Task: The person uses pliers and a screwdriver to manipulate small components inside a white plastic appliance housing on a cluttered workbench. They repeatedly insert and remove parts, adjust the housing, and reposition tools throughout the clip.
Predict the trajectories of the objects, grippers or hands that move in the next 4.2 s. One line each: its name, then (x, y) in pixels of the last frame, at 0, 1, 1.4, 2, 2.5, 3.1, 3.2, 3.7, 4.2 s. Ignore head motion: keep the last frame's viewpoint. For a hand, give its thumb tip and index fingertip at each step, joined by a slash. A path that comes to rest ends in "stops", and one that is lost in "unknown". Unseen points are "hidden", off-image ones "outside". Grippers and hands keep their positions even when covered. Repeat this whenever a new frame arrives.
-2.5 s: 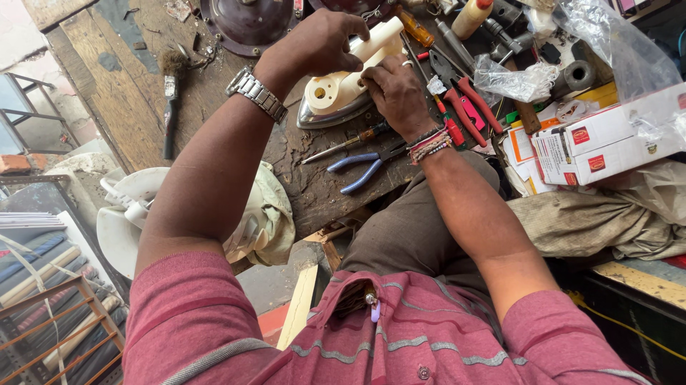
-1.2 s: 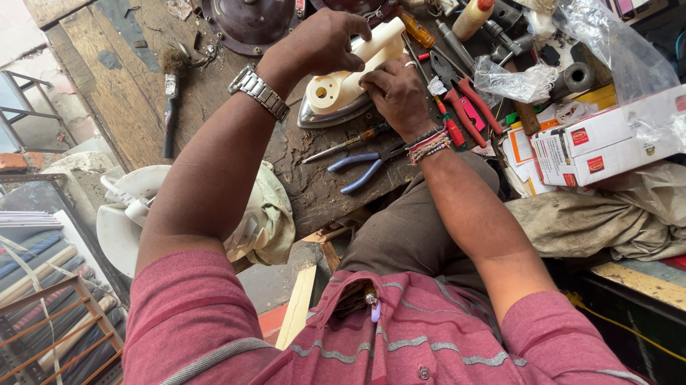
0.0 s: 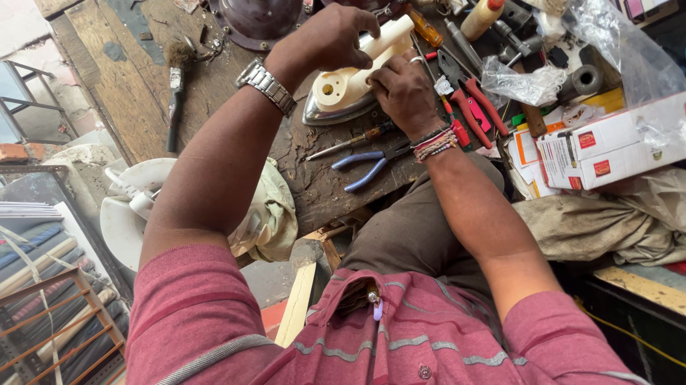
right hand: (369, 83)/(373, 79) (370, 87)/(369, 85) (380, 86)/(371, 76) (371, 88)/(368, 79) (367, 83)/(372, 77) (380, 93)/(367, 76) (378, 90)/(368, 77) (369, 81)/(373, 77) (370, 82)/(373, 76)

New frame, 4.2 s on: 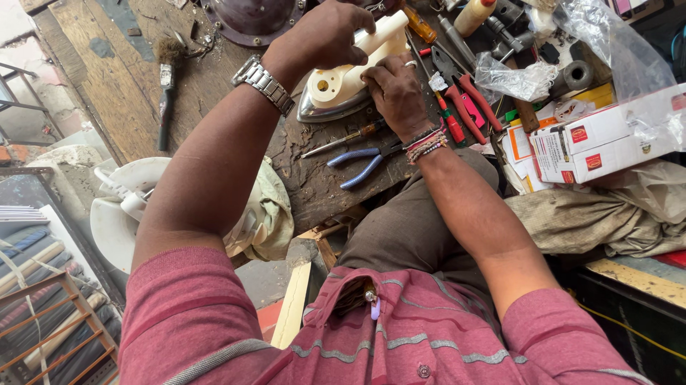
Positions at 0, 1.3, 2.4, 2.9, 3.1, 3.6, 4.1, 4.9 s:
blue-handled long-nose pliers: (379, 153) (379, 153) (379, 153) (379, 153) (379, 153) (379, 153) (379, 153) (386, 127)
right hand: (365, 80)/(368, 75) (364, 82)/(367, 76) (366, 80)/(366, 71) (362, 82)/(367, 77) (361, 81)/(368, 76) (377, 69)/(382, 67) (376, 93)/(379, 86) (379, 126)/(375, 103)

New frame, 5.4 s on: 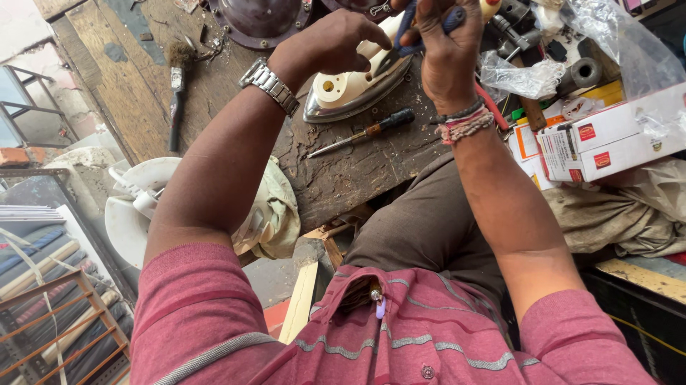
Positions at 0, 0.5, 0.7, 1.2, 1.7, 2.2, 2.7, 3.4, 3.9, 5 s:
blue-handled long-nose pliers: (399, 49) (389, 51) (387, 46) (389, 51) (418, 58) (426, 72) (415, 77) (409, 82) (399, 56) (384, 152)
left hand: (368, 70)/(387, 46) (368, 70)/(382, 42) (367, 71)/(378, 42) (366, 68)/(385, 20) (366, 68)/(384, 21) (366, 69)/(384, 23) (366, 71)/(383, 24) (366, 71)/(384, 24) (368, 68)/(382, 26) (374, 60)/(378, 22)
right hand: (425, 3)/outside (400, 13)/outside (400, 10)/outside (398, 5)/(392, 5) (442, 21)/(452, 0) (466, 50)/(488, 22) (438, 66)/(454, 32) (432, 70)/(451, 36) (411, 23)/outside (349, 166)/(335, 155)

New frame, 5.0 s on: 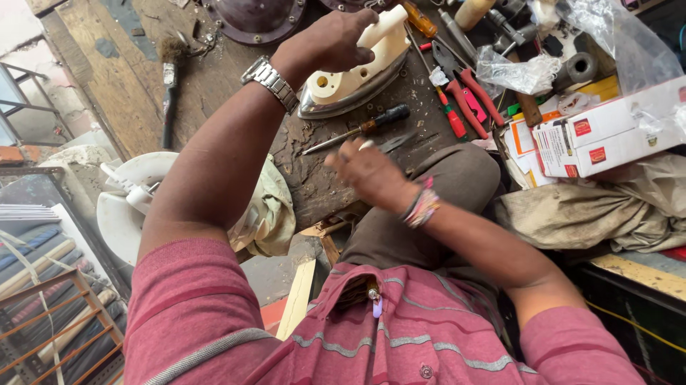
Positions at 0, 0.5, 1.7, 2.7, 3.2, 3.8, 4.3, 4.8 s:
cream plastic clothes iron: (357, 67) (361, 65) (396, 32) (394, 42) (392, 47) (373, 59) (361, 67) (363, 67)
left hand: (370, 55)/(374, 17) (375, 38)/(371, 14) unknown
right hand: (347, 163)/(332, 153) (394, 87)/(404, 74) (393, 56)/(417, 10) unknown

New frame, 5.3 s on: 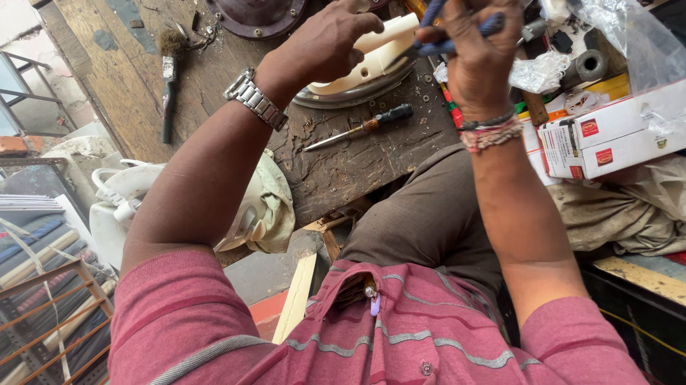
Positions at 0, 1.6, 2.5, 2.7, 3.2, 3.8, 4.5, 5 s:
blue-handled long-nose pliers: (419, 47) (386, 43) (400, 35) (390, 46) (392, 50) (387, 46) (385, 52) (396, 53)
left hand: (363, 56)/(378, 28) (356, 53)/(369, 28) (353, 56)/(366, 29) stops
right hand: (457, 7)/outside (397, 20)/(390, 2) outside (415, 6)/outside (411, 22)/outside (400, 17)/outside (398, 6)/(392, 10) (416, 13)/(414, 9)

